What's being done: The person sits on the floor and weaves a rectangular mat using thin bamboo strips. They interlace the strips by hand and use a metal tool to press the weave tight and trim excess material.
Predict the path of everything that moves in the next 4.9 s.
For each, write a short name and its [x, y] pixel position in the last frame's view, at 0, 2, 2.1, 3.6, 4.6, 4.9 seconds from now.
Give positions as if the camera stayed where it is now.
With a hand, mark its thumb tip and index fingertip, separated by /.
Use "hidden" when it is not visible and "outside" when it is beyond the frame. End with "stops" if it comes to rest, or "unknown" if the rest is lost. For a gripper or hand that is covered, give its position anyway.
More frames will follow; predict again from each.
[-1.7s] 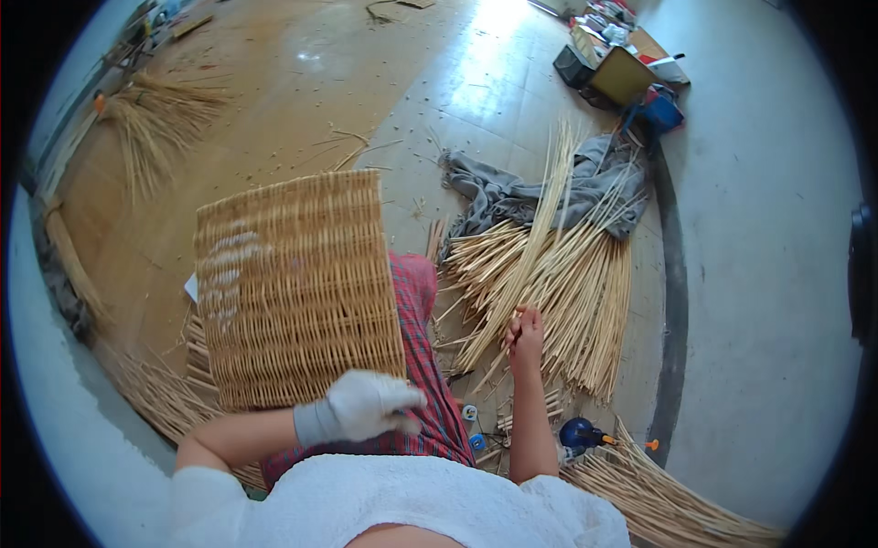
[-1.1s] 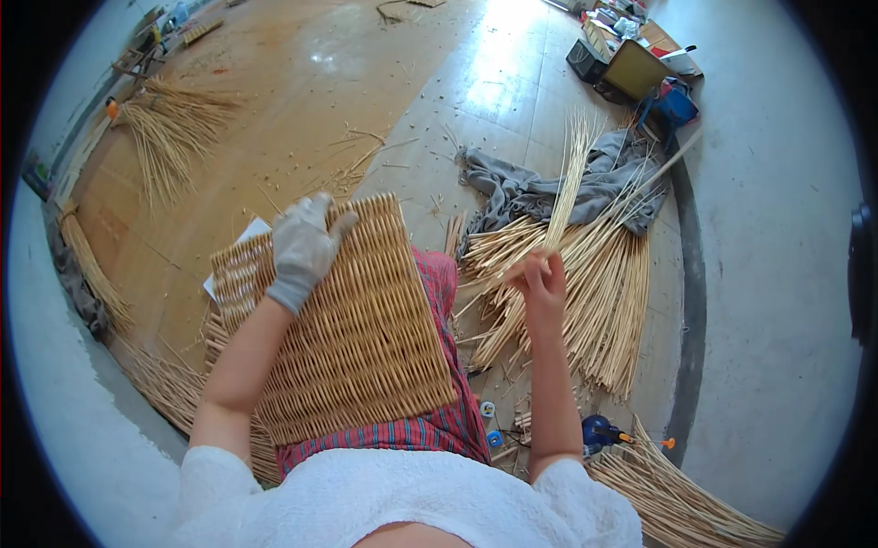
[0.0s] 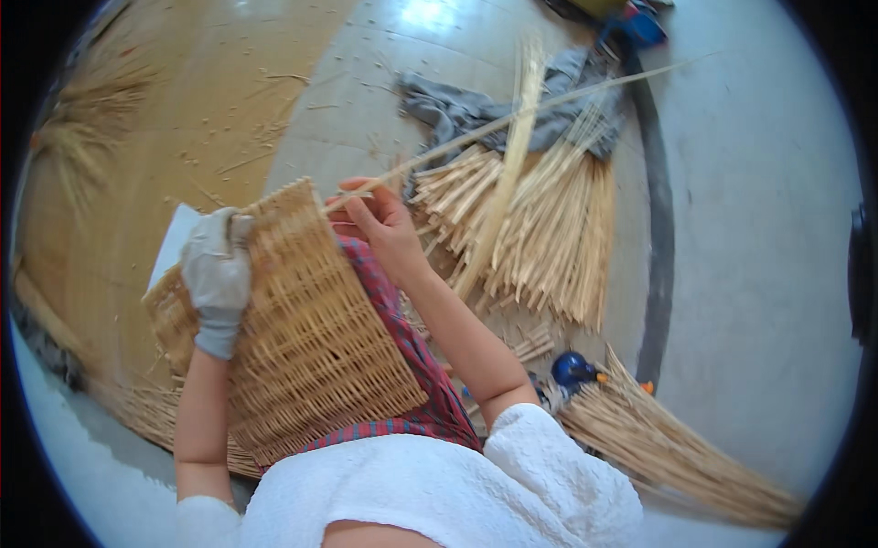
thin bamboo strip: [494, 126] [468, 120] [467, 118] [467, 123] [456, 124] [453, 124]
thin bamboo strip: hidden [530, 141] [535, 149] [497, 159] [480, 168] [475, 171]
thin bamboo strip: hidden hidden hidden [529, 236] [544, 204] [531, 177]
left hand: [246, 220]/[233, 216] [249, 199]/[241, 204] [245, 198]/[237, 203] [279, 264]/[266, 231] unknown
right hand: [361, 198]/[355, 188] [372, 223]/[373, 214] [372, 224]/[372, 213] [500, 260]/[499, 262] [486, 230]/[485, 227] [471, 218]/[469, 212]

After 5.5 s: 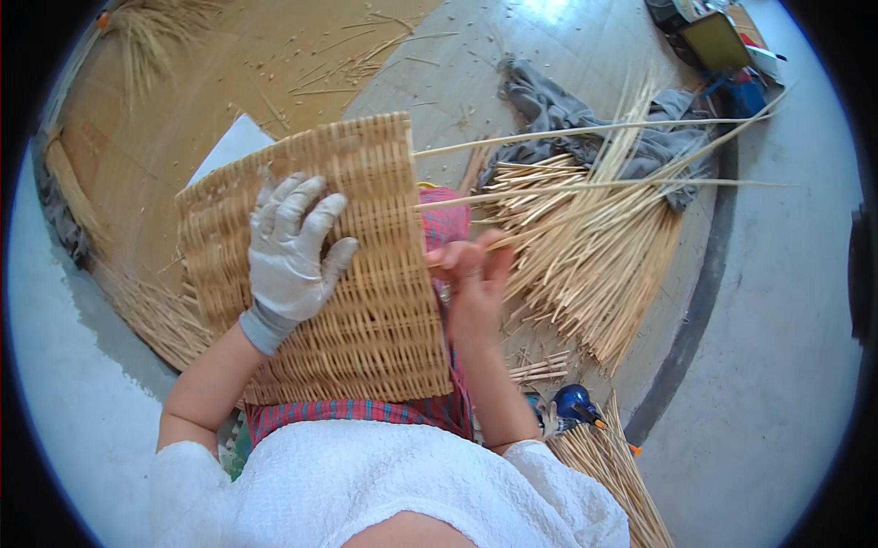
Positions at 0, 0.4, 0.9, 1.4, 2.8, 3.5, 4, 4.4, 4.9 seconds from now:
woven rectangular mat: [322, 263] [339, 279] [335, 265] [343, 261] [337, 246] [333, 248] [325, 248] [321, 251] [318, 253]
thin bamboo strip: [576, 130] [478, 71] [462, 64] [486, 69] [482, 75] [480, 73] [567, 65] [541, 64] [554, 67]
thin bamboo strip: [590, 185] [517, 106] [491, 97] [524, 105] [521, 112] [535, 108] [575, 109] [558, 112] [569, 116]
thin bamboo strip: [624, 196] [548, 141] [513, 141] [540, 146] [544, 154] [554, 150] [590, 149] [576, 150] [584, 156]
thin bamboo strip: hidden hidden hidden hidden [611, 190] [609, 195] [624, 201] [613, 203] [619, 208]
thin bamboo strip: hidden hidden hidden hidden hidden hidden [650, 302] [641, 279] [633, 258]
left hand: [343, 239]/[337, 198] [343, 258]/[336, 210] [328, 268]/[319, 222] [337, 263]/[334, 219] [389, 358]/[387, 294] [387, 352]/[386, 297] [393, 347]/[392, 290] [396, 360]/[391, 291] [404, 354]/[397, 285]
right hand: [473, 249]/[473, 242] [444, 187]/[444, 172] [499, 295]/[505, 301] [512, 297]/[518, 303] [475, 266]/[483, 259] [511, 269]/[514, 274] [598, 304]/[597, 290] [577, 292]/[572, 278] [524, 288]/[516, 279]

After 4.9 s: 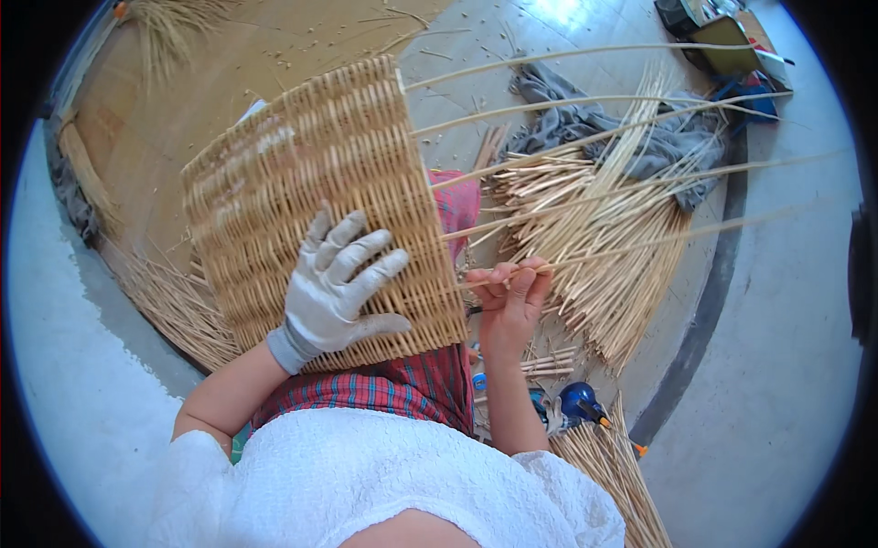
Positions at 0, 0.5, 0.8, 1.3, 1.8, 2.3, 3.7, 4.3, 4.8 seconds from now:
woven rectangular mat: [327, 219] [314, 223] [312, 217] [316, 217] [313, 217] [324, 217] [314, 197] [301, 195] [306, 203]
thin bamboo strip: [562, 53] [553, 52] [547, 46] [550, 53] [543, 61] [547, 47] hidden outside [539, 6]
thin bamboo strip: [576, 100] [577, 101] [565, 99] [572, 107] [563, 115] [565, 98] [531, 81] [588, 30] [567, 45]
thin bamboo strip: [590, 138] [587, 141] [587, 128] [590, 148] [585, 145] [582, 132] [559, 116] [603, 56] [575, 79]
thin bamboo strip: [624, 189] [620, 203] [591, 208] [588, 223] [591, 218] [621, 197] hidden [638, 102] [602, 125]
thin bamboo strip: [638, 244] [652, 269] [578, 310] [575, 314] [608, 311] [641, 307] [654, 190] [700, 190] [684, 215]
left hand: [405, 329]/[403, 255] [431, 324]/[431, 253] [433, 320]/[432, 244] [433, 328]/[435, 251] [430, 326]/[430, 247] [442, 389]/[459, 318] [400, 336]/[424, 289] [422, 323]/[439, 275] [440, 322]/[443, 272]
right hand: [529, 270]/[521, 262] [529, 281]/[512, 276] [534, 276]/[511, 265] [518, 287]/[512, 285] [506, 279]/[514, 292] [510, 279]/[521, 277] [498, 277]/[509, 282] [536, 273]/[532, 277] [565, 271]/[564, 270]

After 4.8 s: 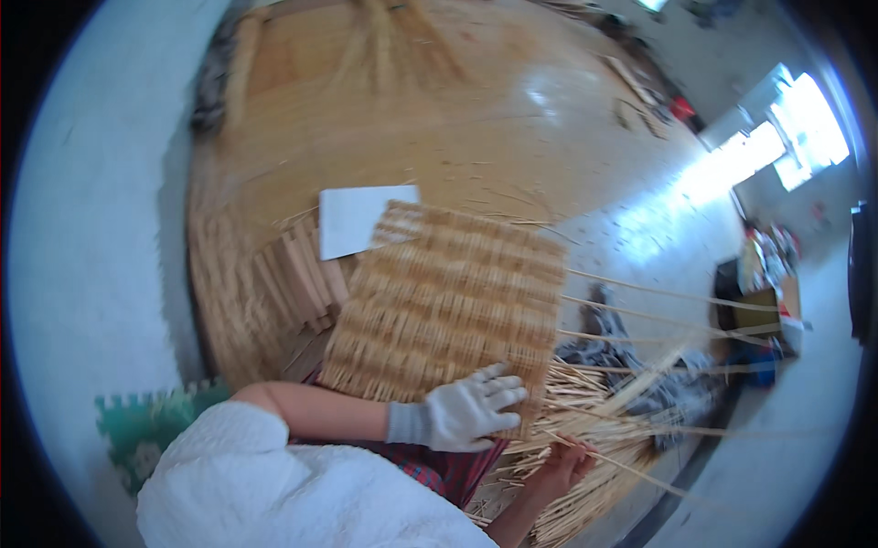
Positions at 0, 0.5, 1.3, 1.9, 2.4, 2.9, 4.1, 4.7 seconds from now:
woven rectangular mat: [450, 315] [447, 301] [446, 302] [461, 304] [455, 308] [452, 296] [468, 306] [472, 310]
thin bamboo strip: [658, 290] [660, 286] [653, 288] [665, 297] [666, 298] [667, 300] [659, 294] [604, 271]
thin bamboo strip: [652, 340] [662, 335] [653, 342] [646, 364] [654, 360] [662, 356] [639, 354] [640, 340]
thin bamboo strip: [652, 370] [667, 372] [671, 378] [648, 395] [655, 392] [662, 390] [648, 395] [648, 374]
thin bamboo strip: [672, 429] [656, 430] [666, 440] [646, 445] [643, 445] [641, 445] [634, 444] [639, 433]
thin bamboo strip: [638, 474] [605, 464] [638, 467] [620, 472] [627, 464] [632, 444] [621, 456] [616, 454]
left hand: [493, 445]/[515, 415] [519, 450]/[548, 407] [525, 441]/[546, 414] [517, 446]/[537, 410] [519, 448]/[546, 413] [536, 433]/[553, 415] [488, 449]/[518, 383] [488, 430]/[514, 370]
right hand: [583, 447]/[580, 447] [578, 443]/[576, 438] [567, 436]/[567, 433] [547, 436]/[547, 434] [551, 446]/[554, 440] [560, 435]/[563, 429] [535, 456]/[534, 448] [501, 430]/[526, 424]

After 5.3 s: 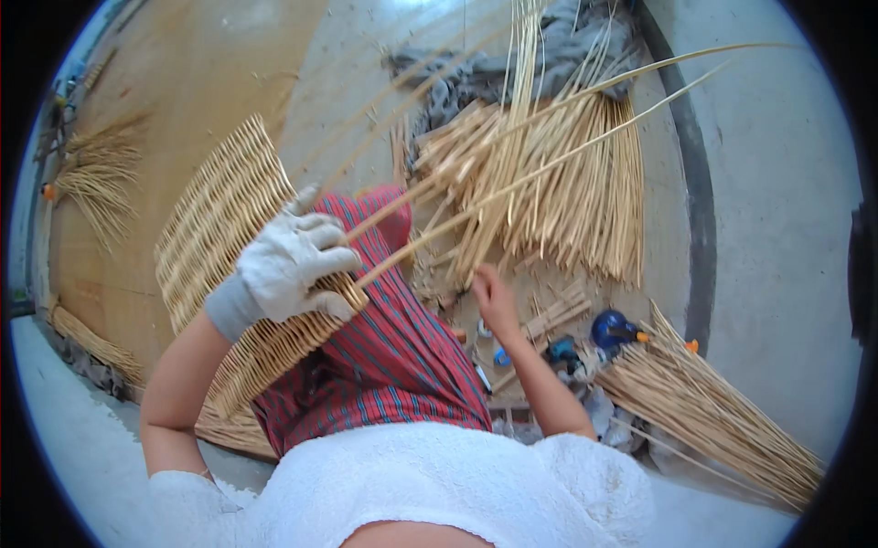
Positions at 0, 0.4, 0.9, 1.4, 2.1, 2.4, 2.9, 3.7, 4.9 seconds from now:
woven rectangular mat: [247, 267] [241, 253] [235, 314] [228, 310] [221, 302] [223, 295] [218, 282] [217, 284] [220, 291]
metal tool with wooden handle: [451, 297] [444, 296] [430, 294] [409, 291] [387, 288] [389, 283] [379, 275] [366, 272] [366, 279]
thin bamboo strip: [312, 14] outside [174, 117] [172, 132] [168, 155] [178, 148] [174, 153] [173, 159] [176, 126]
thin bamboo strip: [370, 103] outside [232, 39] [188, 130] [186, 142] [196, 138] [195, 146] [192, 156] [189, 129]
thin bamboo strip: [398, 110] outside [261, 45] [216, 112] [210, 134] [224, 132] [224, 138] [222, 144] [211, 126]
thin bamboo strip: [378, 39] [349, 25] [310, 9] [235, 96] [233, 123] [249, 115] [253, 121] [249, 134] [228, 126]
thin bamboo strip: [549, 110] [536, 0] [363, 12] [304, 49] [293, 51] [308, 59] [309, 62] [303, 84] [273, 105]
thin bamboo strip: [535, 174] [547, 75] [445, 54] [342, 52] [325, 78] [347, 65] [345, 70] [342, 70] [307, 101]
left hand: [349, 320]/[351, 263] [365, 251]/[346, 211] [319, 233]/[296, 199] [287, 221]/[288, 208] [300, 241]/[294, 203] [324, 237]/[318, 193] [326, 235]/[320, 183] [324, 232]/[319, 179] [285, 202]/[288, 194]
right hand: [473, 283]/[477, 271] [438, 298]/[450, 285] [466, 310]/[472, 306] [426, 323]/[414, 292] [410, 319]/[376, 284] [425, 303]/[370, 284] [400, 301]/[366, 273] [391, 288]/[342, 266] [429, 286]/[424, 278]

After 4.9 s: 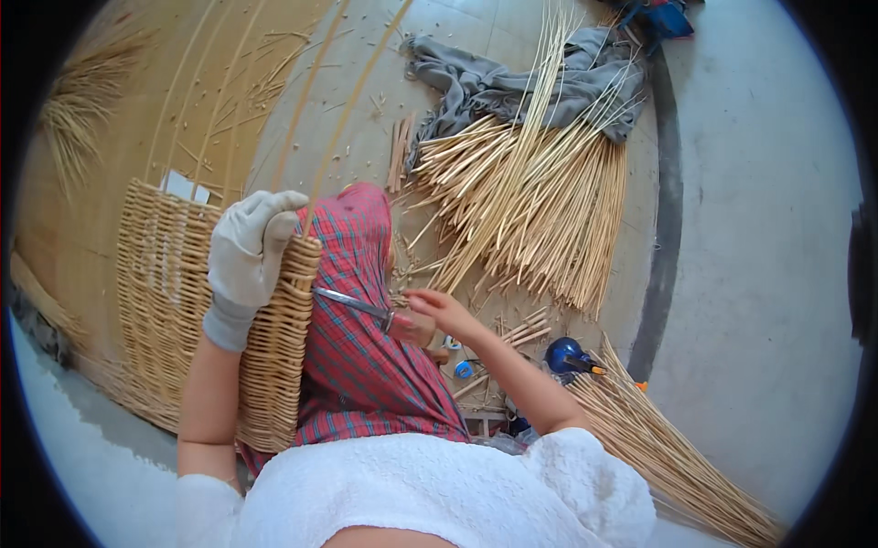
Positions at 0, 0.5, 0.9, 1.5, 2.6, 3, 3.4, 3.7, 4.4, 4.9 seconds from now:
metal tool with wooden handle: [384, 316] [385, 310] [387, 313] [382, 317] [389, 317] [395, 304] [407, 294] [485, 312] [396, 367] [383, 361]
thin bamboo strip: [176, 82] [169, 93] [164, 100] [151, 106] [158, 103] [172, 57] [163, 84] [150, 110] [145, 145] [152, 149]
thin bamboo strip: [192, 90] [207, 95] [219, 99] [178, 102] [192, 83] [198, 75] [192, 74] [179, 96] [169, 137] [176, 139]
thin bamboo strip: [222, 93] [239, 96] [251, 98] [213, 95] [225, 62] [231, 67] [226, 56] [217, 82] [207, 125] [215, 126]
thin bamboo strip: [244, 99] [245, 92] [245, 87] [246, 79] [264, 37] [268, 20] [265, 27] [259, 36] [241, 111] [247, 114]
thin bamboo strip: [309, 85] [314, 80] [318, 77] [327, 50] [357, 4] outside outside outside [322, 62] [325, 71]
thin bamboo strip: [354, 93] [368, 86] [378, 80] [396, 47] [398, 48] [406, 39] [411, 34] [389, 43] [377, 75] [385, 81]
thin bamboo strip: hidden hidden [550, 239] [533, 271] [523, 329] [515, 344] [576, 331] [476, 324] [460, 359] [473, 369]
left hand: [303, 215]/[304, 202] [305, 218]/[310, 201] [307, 210]/[305, 199] [308, 217]/[307, 188] [320, 217]/[319, 190] [332, 224]/[325, 209] [313, 217]/[316, 197] [304, 201]/[308, 182] [307, 256]/[308, 219] [320, 275]/[316, 215]
right hand: [417, 307]/[409, 294] [466, 267]/[471, 270] [535, 242]/[538, 236] [448, 245]/[446, 233] [467, 310]/[452, 297] [410, 291]/[390, 288] [398, 310]/[388, 290] [464, 324]/[464, 301] [408, 402]/[393, 355] [401, 392]/[373, 358]

